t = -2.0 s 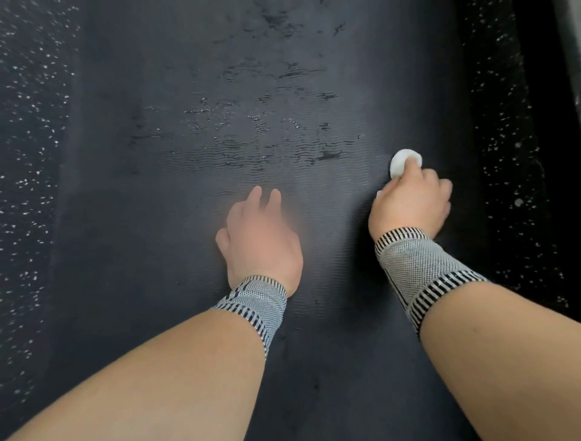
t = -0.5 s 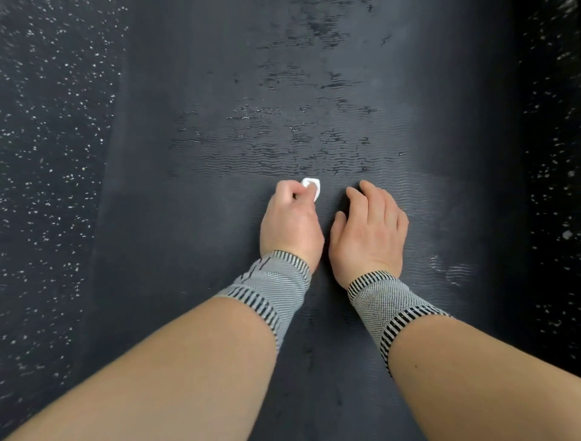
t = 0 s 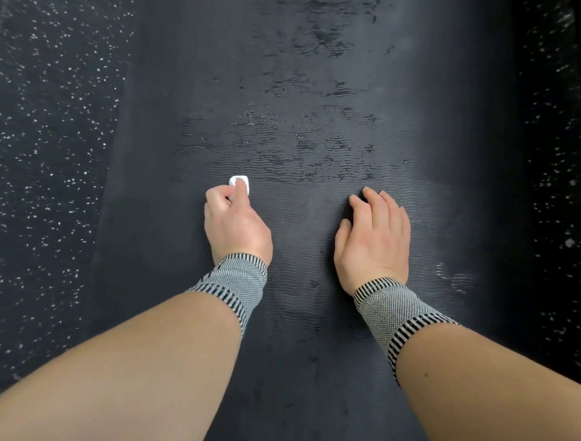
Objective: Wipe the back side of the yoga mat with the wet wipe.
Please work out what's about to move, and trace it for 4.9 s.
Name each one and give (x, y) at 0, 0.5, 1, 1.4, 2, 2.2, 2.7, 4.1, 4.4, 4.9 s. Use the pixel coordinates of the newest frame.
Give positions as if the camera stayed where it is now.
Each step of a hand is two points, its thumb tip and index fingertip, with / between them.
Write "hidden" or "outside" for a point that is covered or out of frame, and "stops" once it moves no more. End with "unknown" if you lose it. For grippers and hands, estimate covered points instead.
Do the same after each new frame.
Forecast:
crumpled white wet wipe: (278, 190) (242, 185) (200, 179) (118, 185) (128, 174) (217, 169) (125, 171) (276, 185) (277, 184) (271, 172)
right hand: (347, 219)/(356, 198) (300, 225)/(318, 196) (300, 223)/(320, 195) (300, 224)/(320, 195) (300, 223)/(320, 195) (300, 223)/(321, 196) (300, 223)/(320, 195) (303, 224)/(319, 196) (300, 224)/(319, 197) (272, 171)/(277, 176)

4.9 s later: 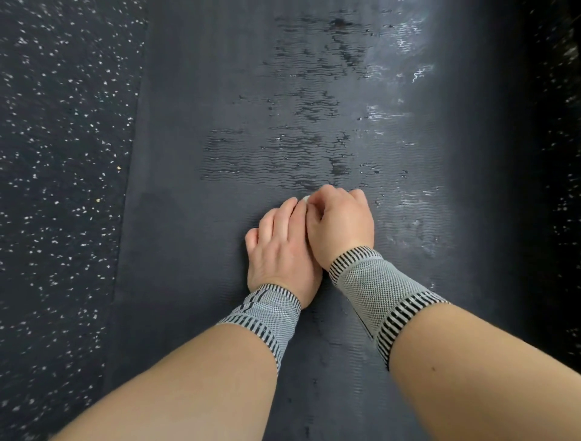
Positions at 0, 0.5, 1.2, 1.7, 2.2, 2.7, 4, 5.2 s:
crumpled white wet wipe: (306, 198) (315, 194) (411, 197) (404, 199) (414, 197) (481, 202) (437, 229) (425, 246)
left hand: (313, 243)/(300, 200) (308, 240)/(301, 207) (307, 240)/(302, 206) (305, 241)/(306, 207) (349, 230)/(348, 199) stops
right hand: (309, 198)/(311, 202) (313, 199)/(309, 196) (415, 205)/(410, 196) (402, 206)/(403, 203) (421, 206)/(414, 193) (479, 218)/(478, 201) (438, 245)/(432, 229) (418, 274)/(421, 254)

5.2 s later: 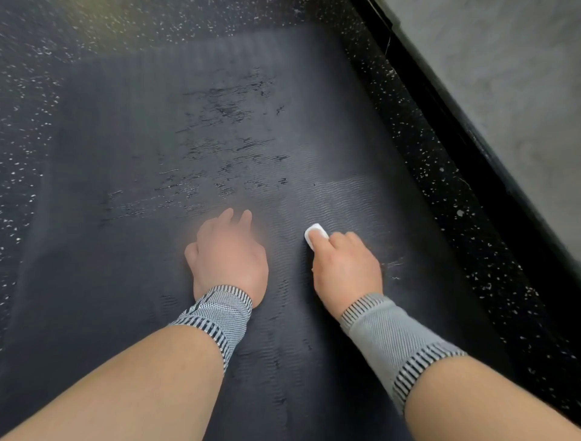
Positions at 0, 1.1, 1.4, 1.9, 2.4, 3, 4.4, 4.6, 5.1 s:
crumpled white wet wipe: (316, 235) (299, 180) (388, 165) (364, 168) (264, 188) (264, 182) (85, 218) (163, 202) (57, 218)
left hand: (246, 241)/(241, 214) (246, 243)/(242, 215) (247, 242)/(242, 214) (247, 241)/(242, 214) (247, 243)/(232, 216) (267, 189)/(265, 174) (88, 245)/(84, 217) (162, 230)/(162, 203) (66, 255)/(78, 225)
right hand: (320, 264)/(314, 244) (310, 194)/(298, 186) (389, 180)/(392, 175) (365, 180)/(361, 175) (279, 176)/(269, 173) (279, 190)/(283, 199) (228, 212)/(231, 198) stops

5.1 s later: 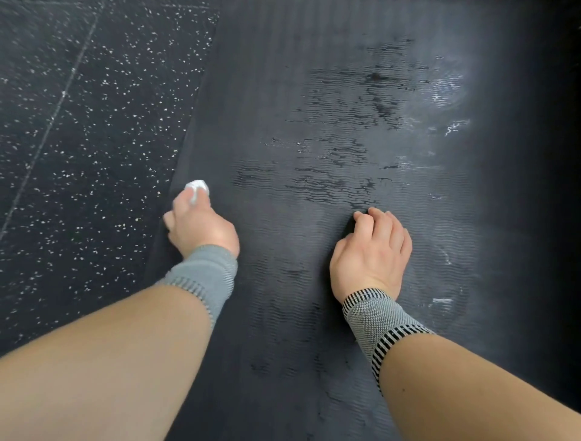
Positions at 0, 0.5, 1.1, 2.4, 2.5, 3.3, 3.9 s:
crumpled white wet wipe: (197, 190) (194, 183) (203, 174) (272, 181) (261, 180) (339, 180) (407, 195)
left hand: (196, 226)/(209, 197) (185, 212)/(193, 174) (190, 206)/(203, 175) (260, 198)/(271, 176) (252, 195)/(256, 177) (315, 208)/(318, 187) (311, 214)/(316, 188)
right hand: (354, 237)/(361, 221) (355, 236)/(362, 221) (354, 237)/(363, 221) (355, 235)/(361, 220) (355, 236)/(361, 221) (350, 182)/(355, 163) (411, 206)/(411, 203)

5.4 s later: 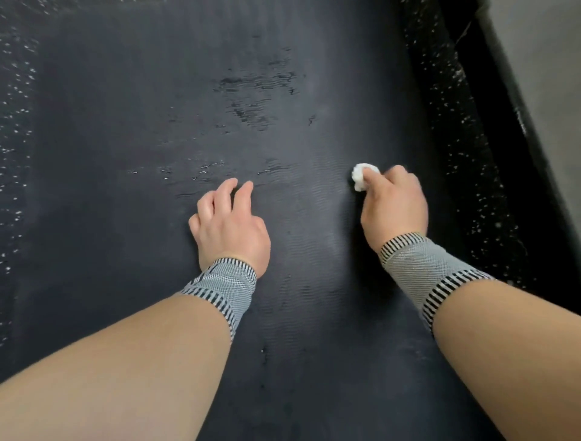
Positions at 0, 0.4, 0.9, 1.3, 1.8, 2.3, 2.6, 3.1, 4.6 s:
crumpled white wet wipe: (364, 176) (314, 182) (296, 181) (364, 152) (314, 150) (288, 165) (283, 152) (199, 181) (123, 181)
left hand: (244, 218)/(242, 186) (245, 220)/(243, 189) (245, 221)/(243, 189) (246, 219)/(243, 188) (248, 223)/(245, 190) (245, 220)/(244, 189) (287, 163)/(291, 155) (183, 183)/(184, 184) (130, 204)/(127, 188)
right hand: (375, 189)/(369, 179) (324, 204)/(312, 189) (305, 201)/(296, 188) (367, 164)/(363, 157) (316, 162)/(311, 158) (298, 185)/(297, 171) (286, 178)/(289, 175) (291, 179)/(295, 170) (211, 201)/(219, 174)

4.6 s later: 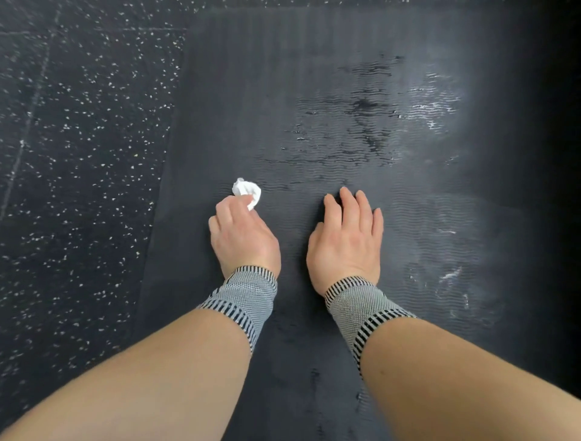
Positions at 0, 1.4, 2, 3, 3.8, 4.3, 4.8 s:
crumpled white wet wipe: (247, 193) (220, 168) (192, 165) (293, 187) (291, 184) (293, 168) (310, 164)
left hand: (248, 215)/(246, 199) (217, 203)/(221, 170) (200, 195)/(197, 169) (287, 218)/(294, 190) (288, 215)/(292, 185) (284, 212)/(278, 168) (284, 215)/(288, 176)
right hand: (324, 227)/(335, 200) (325, 223)/(335, 200) (324, 222)/(335, 201) (326, 221)/(337, 201) (321, 226)/(328, 198) (295, 183)/(295, 177) (312, 184)/(306, 155)

